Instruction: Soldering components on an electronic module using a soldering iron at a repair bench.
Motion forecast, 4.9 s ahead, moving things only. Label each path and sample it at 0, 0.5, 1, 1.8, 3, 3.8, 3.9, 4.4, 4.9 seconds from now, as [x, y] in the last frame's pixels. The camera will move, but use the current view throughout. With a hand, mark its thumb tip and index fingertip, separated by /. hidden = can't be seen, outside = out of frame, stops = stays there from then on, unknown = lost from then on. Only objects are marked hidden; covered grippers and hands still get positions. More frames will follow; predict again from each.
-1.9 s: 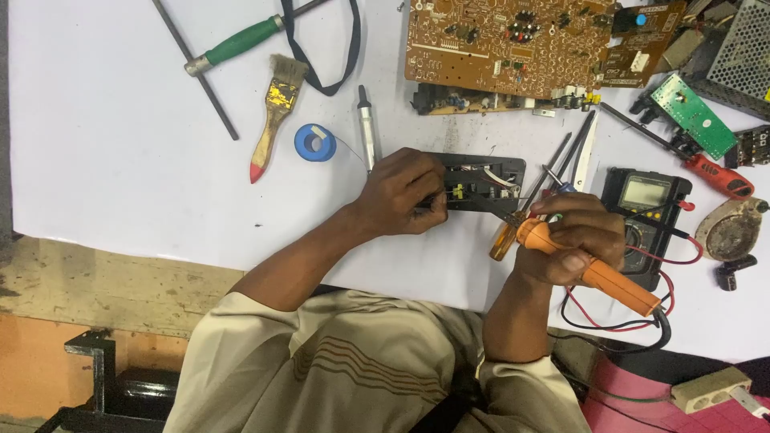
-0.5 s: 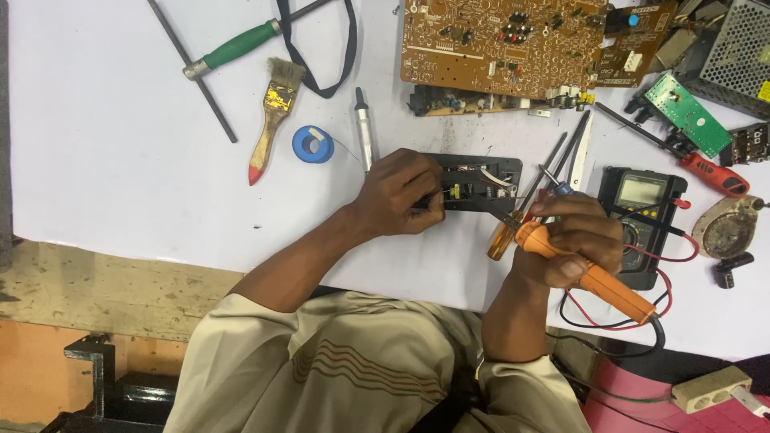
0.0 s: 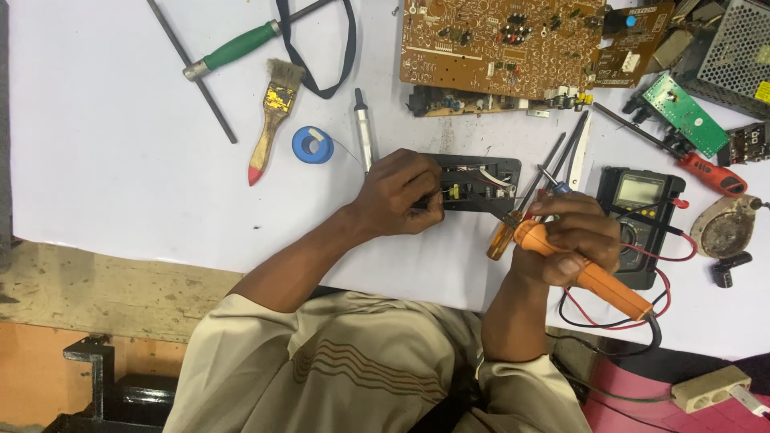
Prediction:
orange soldering iron: [573, 262] [572, 262] [574, 258] [574, 264] [566, 268] [556, 264] [562, 270] [553, 266] [559, 270]
right hand: [576, 267]/[556, 244] [576, 269]/[558, 238] [575, 260]/[564, 232] [578, 270]/[558, 243] [565, 277]/[552, 247] [553, 271]/[537, 248] [561, 281]/[546, 254] [548, 274]/[533, 250] [556, 277]/[542, 250]

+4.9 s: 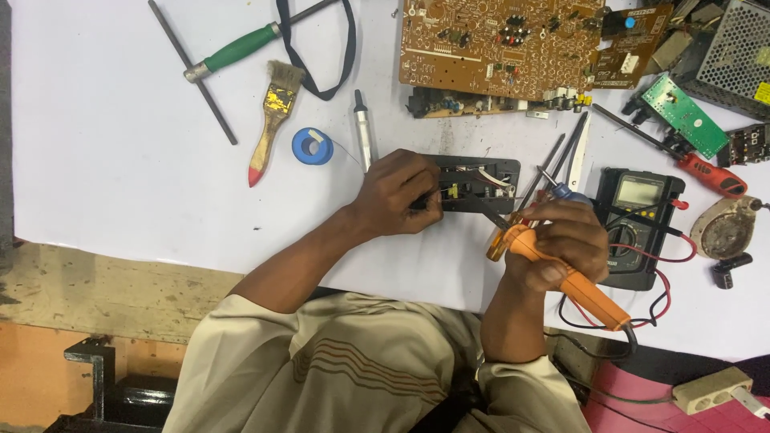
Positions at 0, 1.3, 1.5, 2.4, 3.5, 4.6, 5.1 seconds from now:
right hand: [554, 277]/[540, 250] [564, 292]/[546, 257] [558, 282]/[538, 252] [555, 276]/[540, 250] stops

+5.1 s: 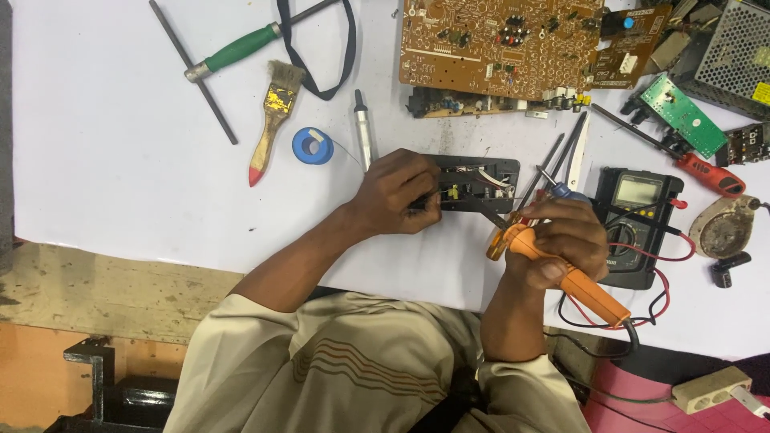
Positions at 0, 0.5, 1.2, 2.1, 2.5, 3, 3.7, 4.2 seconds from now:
right hand: [553, 272]/[542, 248] [554, 273]/[543, 248] [561, 284]/[540, 256] [551, 282]/[538, 254] [546, 286]/[535, 256] [551, 285]/[536, 257] [548, 282]/[535, 257] [547, 276]/[538, 250]

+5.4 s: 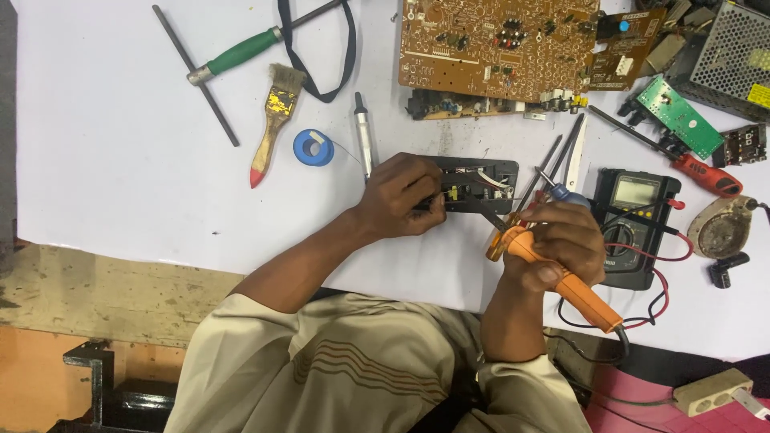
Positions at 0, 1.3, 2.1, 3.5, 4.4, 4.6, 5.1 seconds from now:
orange soldering iron: [551, 272] [552, 275] [550, 273] [574, 237] [581, 184] [580, 195] [562, 191]
black electronic module: [464, 185] [464, 185] [464, 185] [464, 185] [472, 158] stops
left hand: [450, 190]/[435, 195] [450, 188]/[435, 195] [452, 189]/[436, 195] [455, 185]/[435, 193] [460, 155]/[450, 162] [460, 151]/[448, 161] [473, 140]/[458, 147]
right hand: [549, 279]/[531, 255] [550, 285]/[536, 258] [546, 273]/[535, 251] [574, 234]/[559, 222] [595, 180]/[566, 174] [597, 188]/[566, 186] [571, 182]/[550, 181]

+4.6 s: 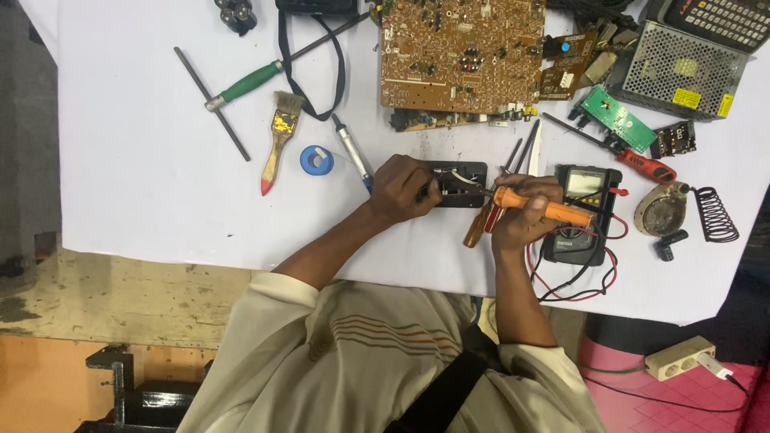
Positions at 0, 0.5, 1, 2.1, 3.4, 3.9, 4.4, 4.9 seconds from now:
orange soldering iron: [531, 204] [516, 203] [521, 206] [511, 215] stops
left hand: [434, 177]/[427, 185] [443, 168]/[434, 173] [435, 163]/[436, 159] [431, 171]/[432, 165] [432, 170]/[426, 167] stops
right hand: [540, 199]/[521, 198] [520, 195]/[508, 195] [529, 204]/[516, 196] [509, 216]/[507, 209] stops

